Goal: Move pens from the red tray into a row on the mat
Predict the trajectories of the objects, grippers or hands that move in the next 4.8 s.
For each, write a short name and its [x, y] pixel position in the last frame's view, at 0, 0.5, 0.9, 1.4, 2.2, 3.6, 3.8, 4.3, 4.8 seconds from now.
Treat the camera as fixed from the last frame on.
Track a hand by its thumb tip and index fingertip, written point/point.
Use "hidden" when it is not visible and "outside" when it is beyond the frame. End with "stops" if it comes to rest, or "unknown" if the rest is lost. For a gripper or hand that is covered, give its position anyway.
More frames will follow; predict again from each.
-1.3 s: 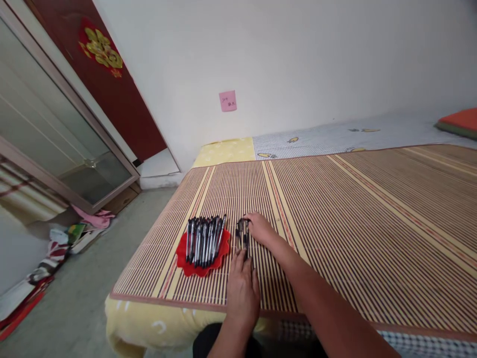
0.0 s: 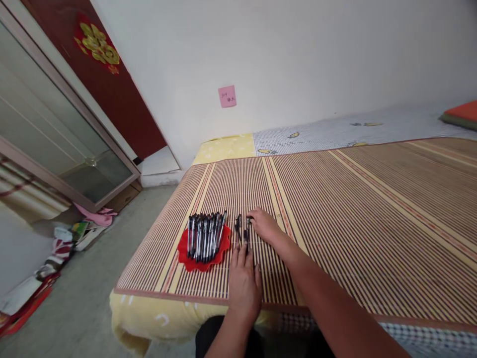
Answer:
black gel pen: [221, 231] [221, 231] [221, 231] [221, 231] [221, 231] [221, 231] [221, 231] [223, 215] [255, 263]
small black pen cap: [250, 218] [249, 221] [250, 220] [250, 218] [258, 233] [259, 246] [259, 247] [259, 246] hidden
left hand: [253, 264]/[254, 249] [248, 264]/[252, 248] [248, 263]/[251, 244] [250, 262]/[251, 247] [261, 306]/[270, 294] [206, 250]/[205, 248] [210, 235]/[209, 232] [227, 214]/[225, 213] [252, 230]/[246, 230]
right hand: [252, 219]/[245, 219] [249, 223]/[244, 222] [251, 223]/[245, 220] [251, 222]/[242, 216] [259, 235]/[251, 230] [258, 248]/[252, 245] [258, 248]/[251, 246] [257, 247]/[251, 245] [256, 245]/[257, 253]

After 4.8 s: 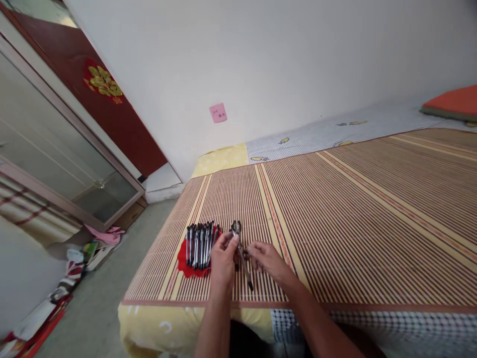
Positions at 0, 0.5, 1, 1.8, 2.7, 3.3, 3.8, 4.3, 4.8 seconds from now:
black gel pen: [244, 265] [253, 240] [257, 248] [256, 255] [262, 262] [258, 257] [260, 274] [262, 266] [255, 261]
small black pen cap: hidden hidden hidden hidden [269, 241] [266, 242] [273, 236] [302, 227] [281, 230]
left hand: [238, 234]/[236, 235] [249, 241]/[253, 243] [261, 252]/[262, 252] [258, 256]/[259, 252] [259, 254]/[265, 265] [263, 254]/[260, 260] [261, 256]/[266, 267] [266, 255]/[267, 267] [259, 253]/[264, 263]
right hand: [246, 248]/[248, 256] [250, 243]/[251, 246] [257, 238]/[262, 246] [257, 239]/[262, 246] [260, 242]/[259, 245] [257, 243]/[260, 248] [264, 236]/[265, 238] [294, 221]/[297, 224] [273, 228]/[273, 229]

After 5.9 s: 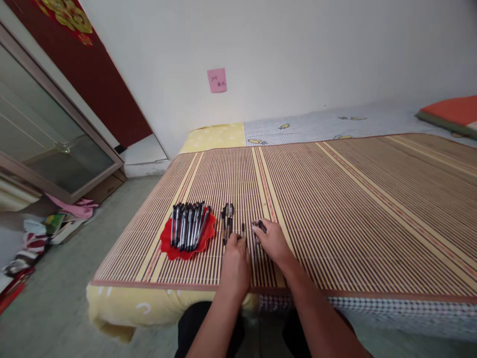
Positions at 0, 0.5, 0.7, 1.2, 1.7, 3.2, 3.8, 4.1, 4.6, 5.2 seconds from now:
black gel pen: [243, 237] [241, 236] [239, 236] [236, 231] [235, 231] [231, 237] [231, 237] [231, 237] [233, 235] [234, 232]
small black pen cap: [262, 227] [256, 226] [256, 227] [253, 228] [251, 229] [247, 197] [241, 202] [258, 205] [243, 219] [243, 214]
left hand: [244, 246]/[254, 244] [243, 261]/[249, 249] [239, 255]/[251, 251] [237, 249]/[246, 244] [235, 250]/[242, 244] [262, 255]/[266, 265] [262, 253]/[264, 264] [259, 253]/[264, 261] [255, 252]/[261, 255] [253, 252]/[259, 257]
right hand: [254, 226]/[251, 227] [249, 226]/[244, 223] [247, 226]/[242, 223] [245, 229]/[239, 225] [242, 228]/[238, 224] [243, 201]/[244, 197] [237, 205]/[236, 203] [254, 207]/[253, 208] [241, 224]/[235, 221] [242, 219]/[237, 214]

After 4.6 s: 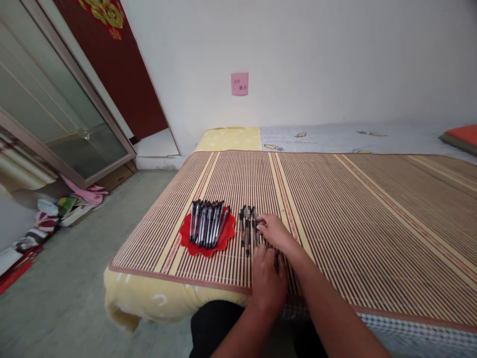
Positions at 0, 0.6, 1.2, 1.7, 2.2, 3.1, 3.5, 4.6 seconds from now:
small black pen cap: [260, 222] [260, 216] [259, 214] [257, 210] [260, 208] [270, 203] [270, 198] [259, 202]
right hand: [258, 226]/[252, 223] [259, 221]/[254, 216] [258, 218]/[253, 213] [256, 214]/[251, 206] [257, 213]/[254, 207] [267, 207]/[263, 202] [263, 201]/[264, 198] [256, 207]/[252, 203]

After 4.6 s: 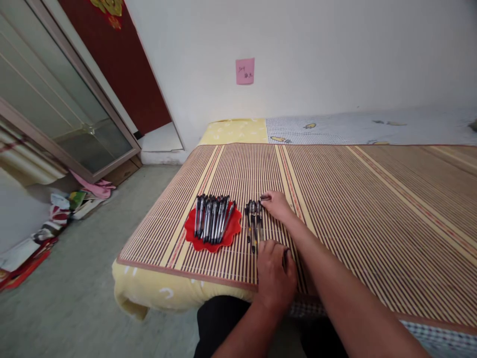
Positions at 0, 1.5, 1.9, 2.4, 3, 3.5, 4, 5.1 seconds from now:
small black pen cap: [265, 197] [276, 218] [268, 218] [267, 223] hidden hidden hidden hidden
left hand: [283, 253]/[291, 257] [294, 257]/[300, 262] [287, 252]/[293, 259] [250, 261]/[254, 246] [245, 252]/[253, 239] [252, 251]/[255, 239] [251, 252]/[260, 240] [245, 255]/[256, 239]
right hand: [262, 202]/[258, 198] [276, 225]/[267, 217] [264, 228]/[259, 218] [268, 231]/[259, 218] [264, 243]/[256, 224] [263, 241]/[256, 225] stops

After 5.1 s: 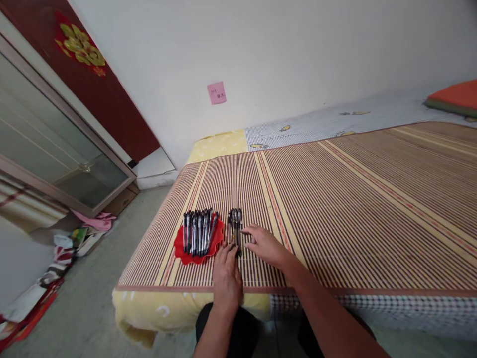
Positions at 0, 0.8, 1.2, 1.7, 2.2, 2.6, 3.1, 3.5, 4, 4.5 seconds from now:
black gel pen: [212, 232] [212, 232] [212, 232] [212, 227] [217, 208] [254, 224] [252, 227] [253, 235] stops
small black pen cap: hidden [262, 214] [261, 215] [264, 213] [263, 214] [263, 211] [276, 208] [286, 206] [269, 218] [270, 218]
left hand: [231, 262]/[239, 246] [230, 270]/[240, 281] [211, 249]/[215, 243] [211, 233]/[207, 232] [217, 215]/[212, 216] [255, 231]/[252, 227] [256, 230]/[255, 232] [260, 232]/[259, 237] [256, 233]/[254, 234] [257, 232]/[258, 241]
right hand: [247, 243]/[239, 232] [267, 210]/[260, 216] [264, 210]/[260, 217] [268, 208]/[262, 215] [265, 208]/[260, 216] [266, 207]/[261, 215] [255, 216]/[254, 220] [286, 202]/[287, 208] [254, 218]/[259, 222] [257, 219]/[261, 224]

